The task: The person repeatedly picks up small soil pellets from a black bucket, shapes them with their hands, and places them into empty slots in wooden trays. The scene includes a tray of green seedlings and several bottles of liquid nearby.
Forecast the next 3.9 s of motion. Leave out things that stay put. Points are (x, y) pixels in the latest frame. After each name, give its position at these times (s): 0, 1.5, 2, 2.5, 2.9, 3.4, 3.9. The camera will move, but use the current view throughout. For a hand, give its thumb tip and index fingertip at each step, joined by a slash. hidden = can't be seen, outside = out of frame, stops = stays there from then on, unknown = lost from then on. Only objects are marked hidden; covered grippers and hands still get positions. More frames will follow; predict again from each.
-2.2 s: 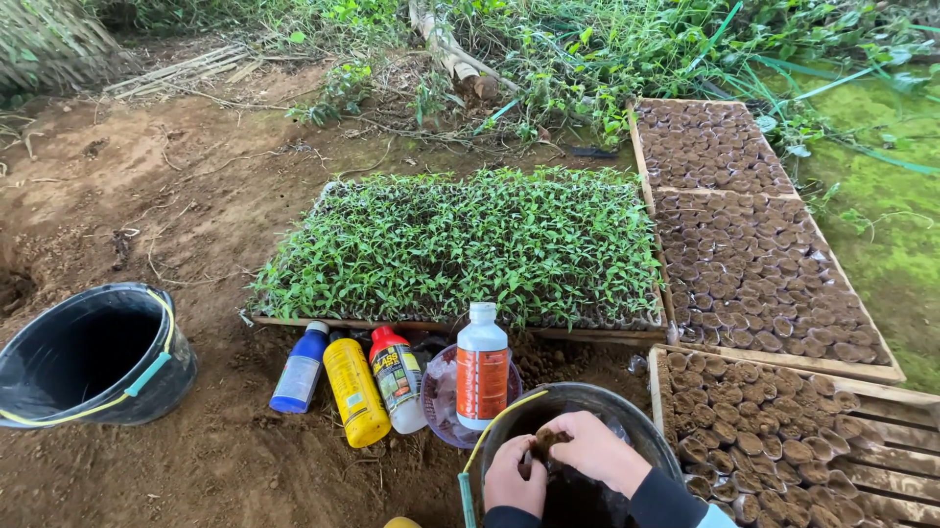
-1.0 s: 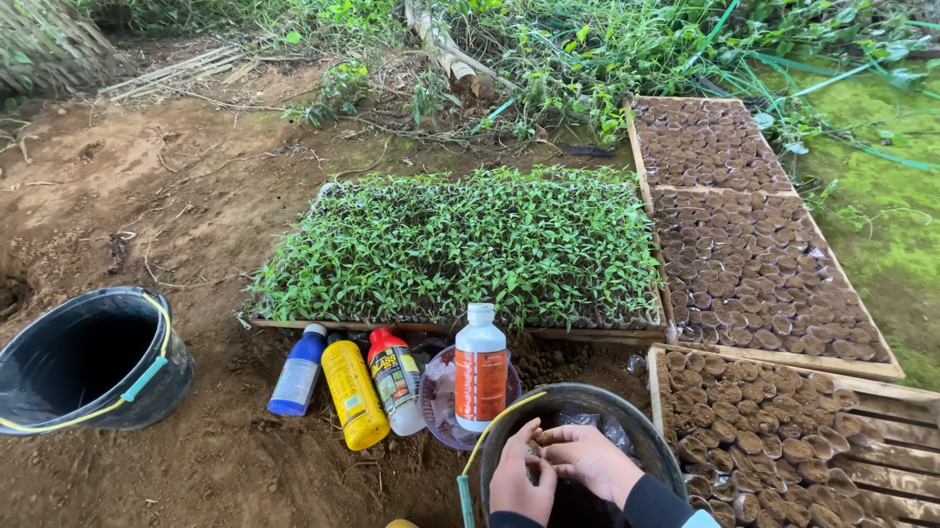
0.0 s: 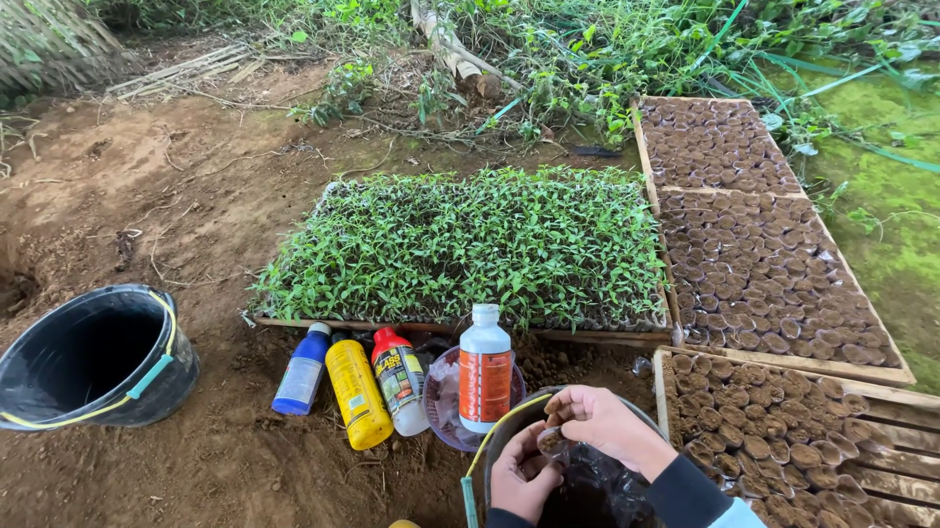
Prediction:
small soil-filled plastic seedling bag: (551, 444) (537, 465) (533, 450) (535, 458) (537, 460) (541, 460) (549, 461)
left hand: (559, 465)/(546, 425) (538, 472)/(530, 451) (536, 459)/(531, 453) (547, 463)/(543, 450) (548, 467)/(543, 446) (547, 464)/(543, 442) (565, 479)/(551, 447)
right hand: (567, 432)/(547, 417) outside (567, 447)/(551, 434) (567, 436)/(542, 429) (574, 444)/(540, 445) (542, 448)/(541, 430) (558, 455)/(548, 439)

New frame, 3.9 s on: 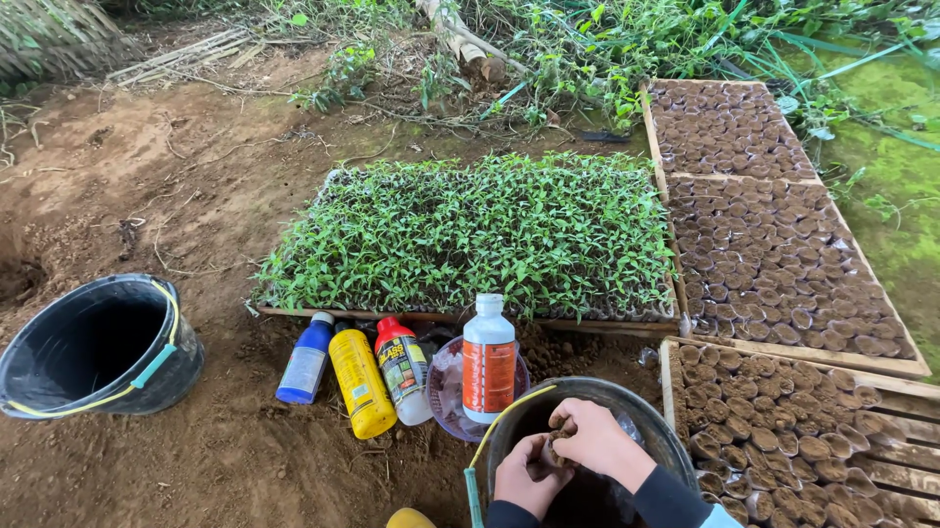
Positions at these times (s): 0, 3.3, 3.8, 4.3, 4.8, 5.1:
small soil-filled plastic seedling bag: (554, 452) (530, 449) (532, 456) (538, 456) stops
left hand: (570, 470)/(556, 438) (546, 459)/(535, 432) (550, 462)/(535, 436) (554, 458)/(540, 430) (556, 455)/(547, 433) (558, 461)/(548, 435)

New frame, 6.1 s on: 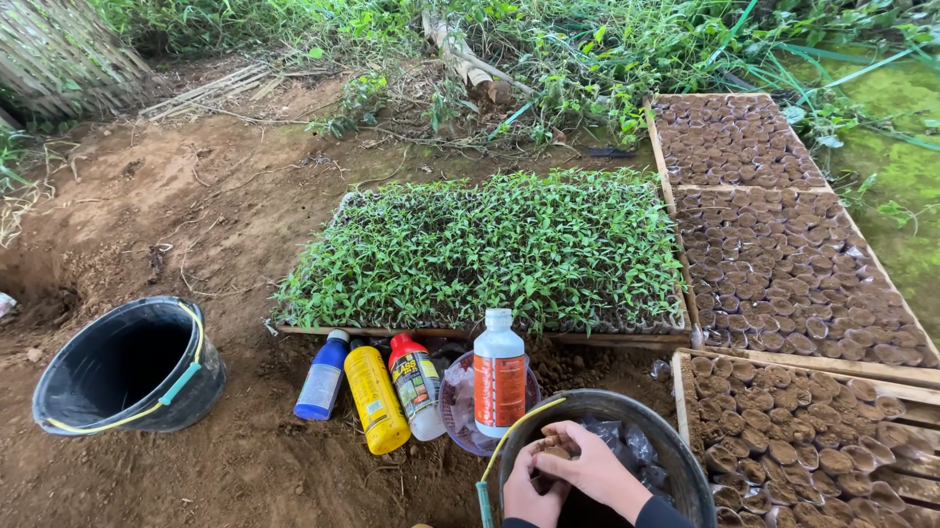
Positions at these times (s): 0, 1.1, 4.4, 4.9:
small soil-filled plastic seedling bag: (548, 463) (549, 459) outside outside
right hand: (535, 460)/(543, 434) (547, 446)/(554, 429) outside outside

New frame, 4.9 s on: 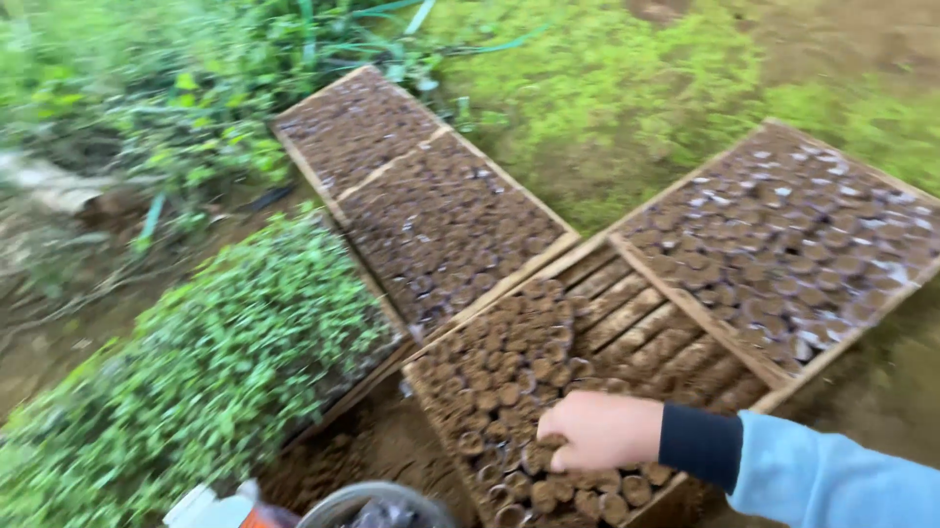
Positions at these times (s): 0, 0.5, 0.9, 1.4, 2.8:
right hand: (557, 462)/(556, 449) outside outside outside outside

